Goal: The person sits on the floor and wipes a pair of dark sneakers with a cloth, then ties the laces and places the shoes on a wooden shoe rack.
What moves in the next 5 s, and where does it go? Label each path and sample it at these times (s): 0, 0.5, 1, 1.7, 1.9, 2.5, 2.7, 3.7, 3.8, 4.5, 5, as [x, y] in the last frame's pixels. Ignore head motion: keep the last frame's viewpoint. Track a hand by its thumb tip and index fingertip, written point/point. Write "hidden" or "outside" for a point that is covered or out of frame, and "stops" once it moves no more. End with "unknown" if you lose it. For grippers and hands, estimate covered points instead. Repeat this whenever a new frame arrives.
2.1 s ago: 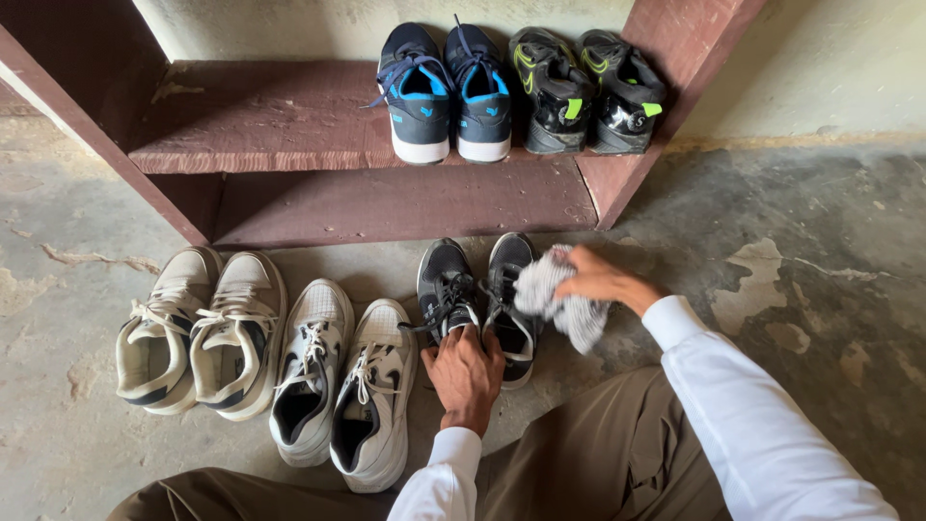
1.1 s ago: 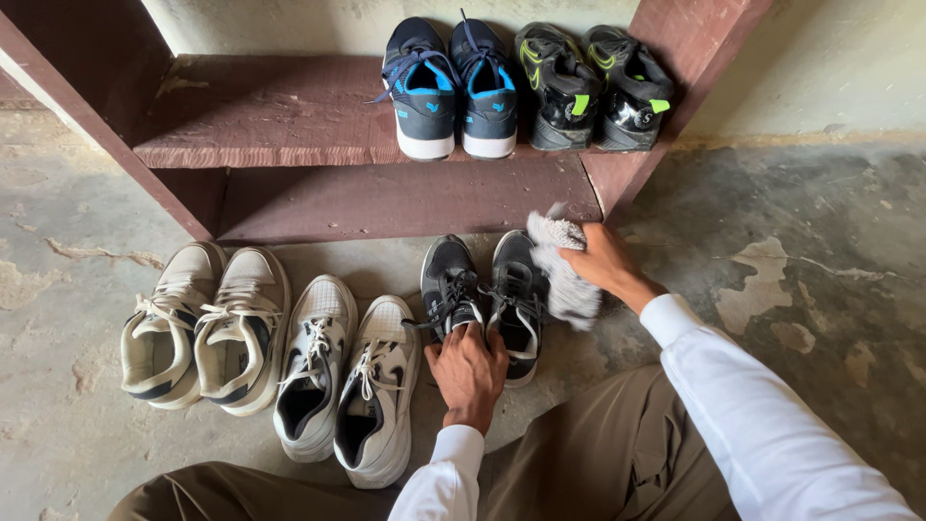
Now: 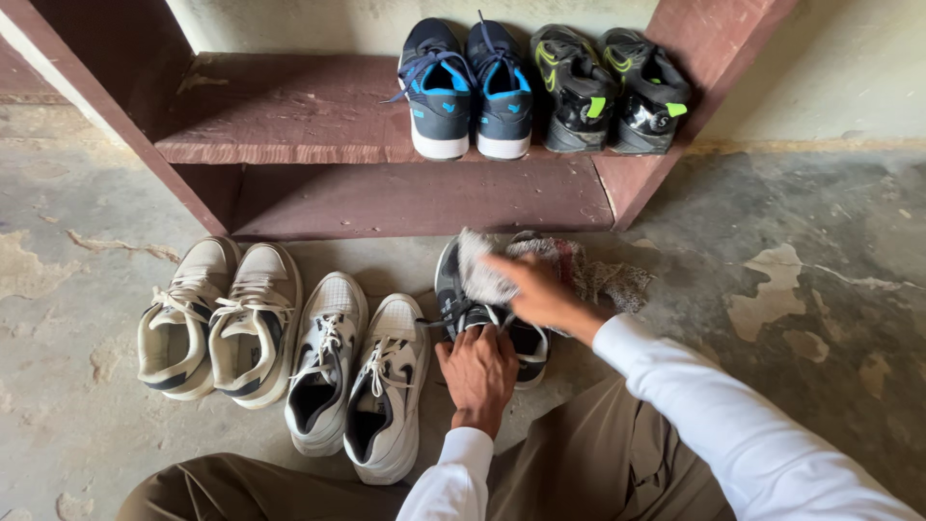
grey knitted cloth: [532, 269] [520, 278] [509, 264] [565, 303] [606, 324] [657, 293] stops
black sneaker with white sole: [527, 336] [527, 336] [527, 336] [527, 336] [527, 336] [527, 336] [550, 328] [553, 265] [561, 244] [574, 209] [599, 190]
black sneaker with white sole: [462, 304] [463, 296] [466, 307] [470, 299] [463, 299] [467, 304] [477, 312] [482, 297] stops
left hand: [500, 334]/[494, 341] [499, 339]/[493, 345] [503, 337]/[495, 345] [499, 336]/[492, 340] [496, 332]/[491, 340] [505, 340]/[492, 340] [505, 378]/[488, 348] [505, 349]/[489, 326] [505, 362]/[481, 329] [498, 367]/[448, 333] [497, 365]/[448, 328]
right hand: [519, 296]/[477, 260] [504, 314]/[467, 310] [515, 287]/[475, 268] [584, 298]/[551, 288] [606, 301]/[607, 303] [556, 310]/[572, 252] [532, 347]/[562, 273] [562, 272]/[559, 228] [574, 254]/[583, 215] [572, 252]/[583, 233] [606, 235]/[617, 213]

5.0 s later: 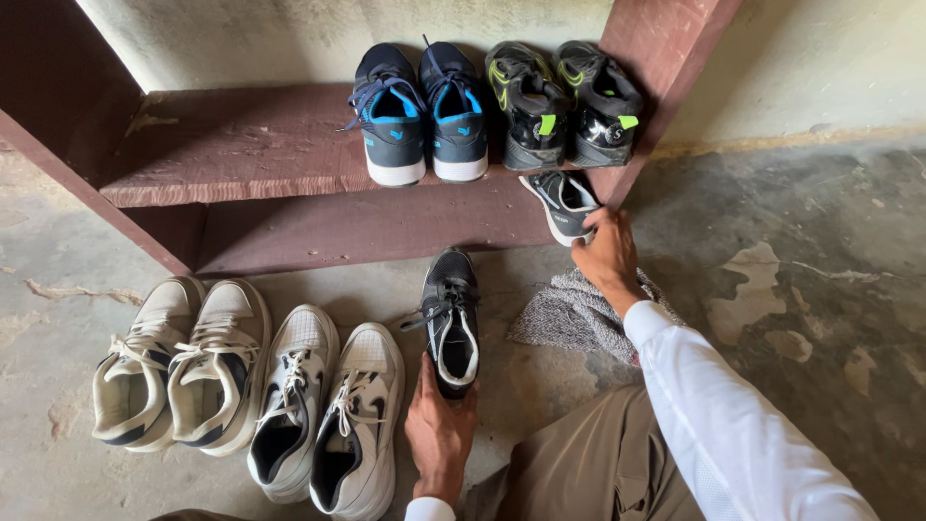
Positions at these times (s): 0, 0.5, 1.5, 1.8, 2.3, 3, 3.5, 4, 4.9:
grey knitted cloth: [579, 314] [579, 314] [579, 314] [579, 314] [579, 314] [579, 314] [579, 314] [574, 328] [460, 343]
black sneaker with white sole: [451, 320] [453, 322] [470, 269] [503, 233] [507, 222] stops
white sneaker with dark swoosh: [357, 418] [357, 418] [357, 418] [357, 418] [357, 418] [357, 418] [357, 418] [357, 418] [376, 407]
left hand: [472, 387]/[421, 352] [475, 385]/[424, 354] [504, 340]/[478, 297] [524, 382]/[505, 339] [508, 413]/[503, 382] [503, 411]/[505, 387] [502, 413]/[505, 390] [497, 407]/[494, 372] [411, 393]/[343, 330]
right hand: [580, 245]/[589, 222] [578, 265]/[569, 241] [511, 308]/[516, 288] [522, 261]/[526, 240] [509, 302]/[505, 263] [528, 256]/[533, 246] [531, 258]/[541, 211] [579, 327]/[591, 275] [515, 295]/[500, 250]

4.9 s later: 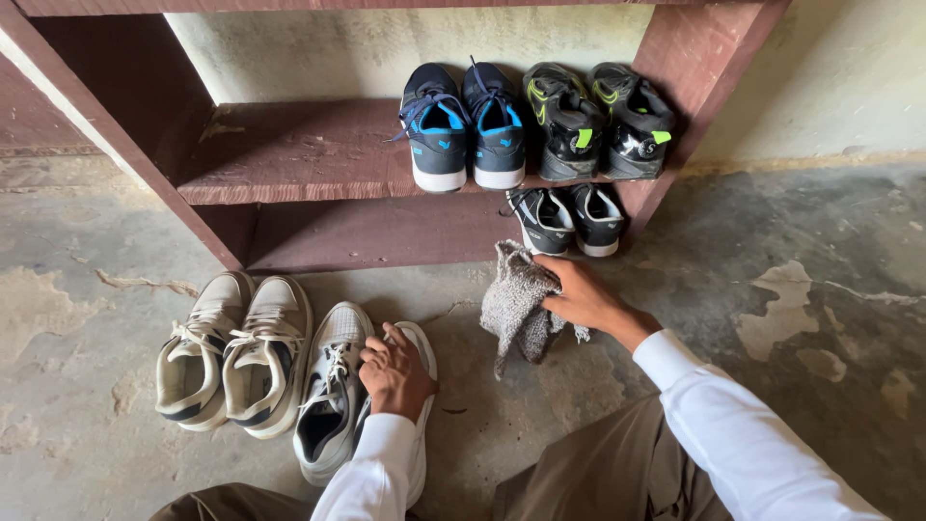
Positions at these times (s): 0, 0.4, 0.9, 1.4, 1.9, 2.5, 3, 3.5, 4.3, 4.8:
grey knitted cloth: [521, 307] [518, 306] [485, 301] [481, 314] [477, 318] [478, 341] [476, 340] [477, 339] [475, 351] [496, 326]
white sneaker with dark swoosh: [409, 398] [423, 391] [448, 377] [452, 390] [453, 390] [448, 389] [446, 387] [446, 385] [443, 387] [451, 381]
left hand: [443, 388]/[380, 325] [453, 366]/[407, 311] [480, 343]/[434, 296] [478, 348]/[443, 313] [449, 331]/[444, 317] [448, 331]/[442, 309] [444, 325]/[439, 309] [444, 325]/[440, 307] [442, 323]/[438, 309] [450, 319]/[444, 310]
right hand: [545, 296]/[532, 253] [544, 300]/[533, 259] [510, 319]/[478, 271] [502, 334]/[479, 294] [497, 335]/[477, 297] [488, 350]/[469, 317] [485, 355]/[469, 317] [484, 351]/[467, 317] [485, 372]/[466, 345] [509, 326]/[481, 295]

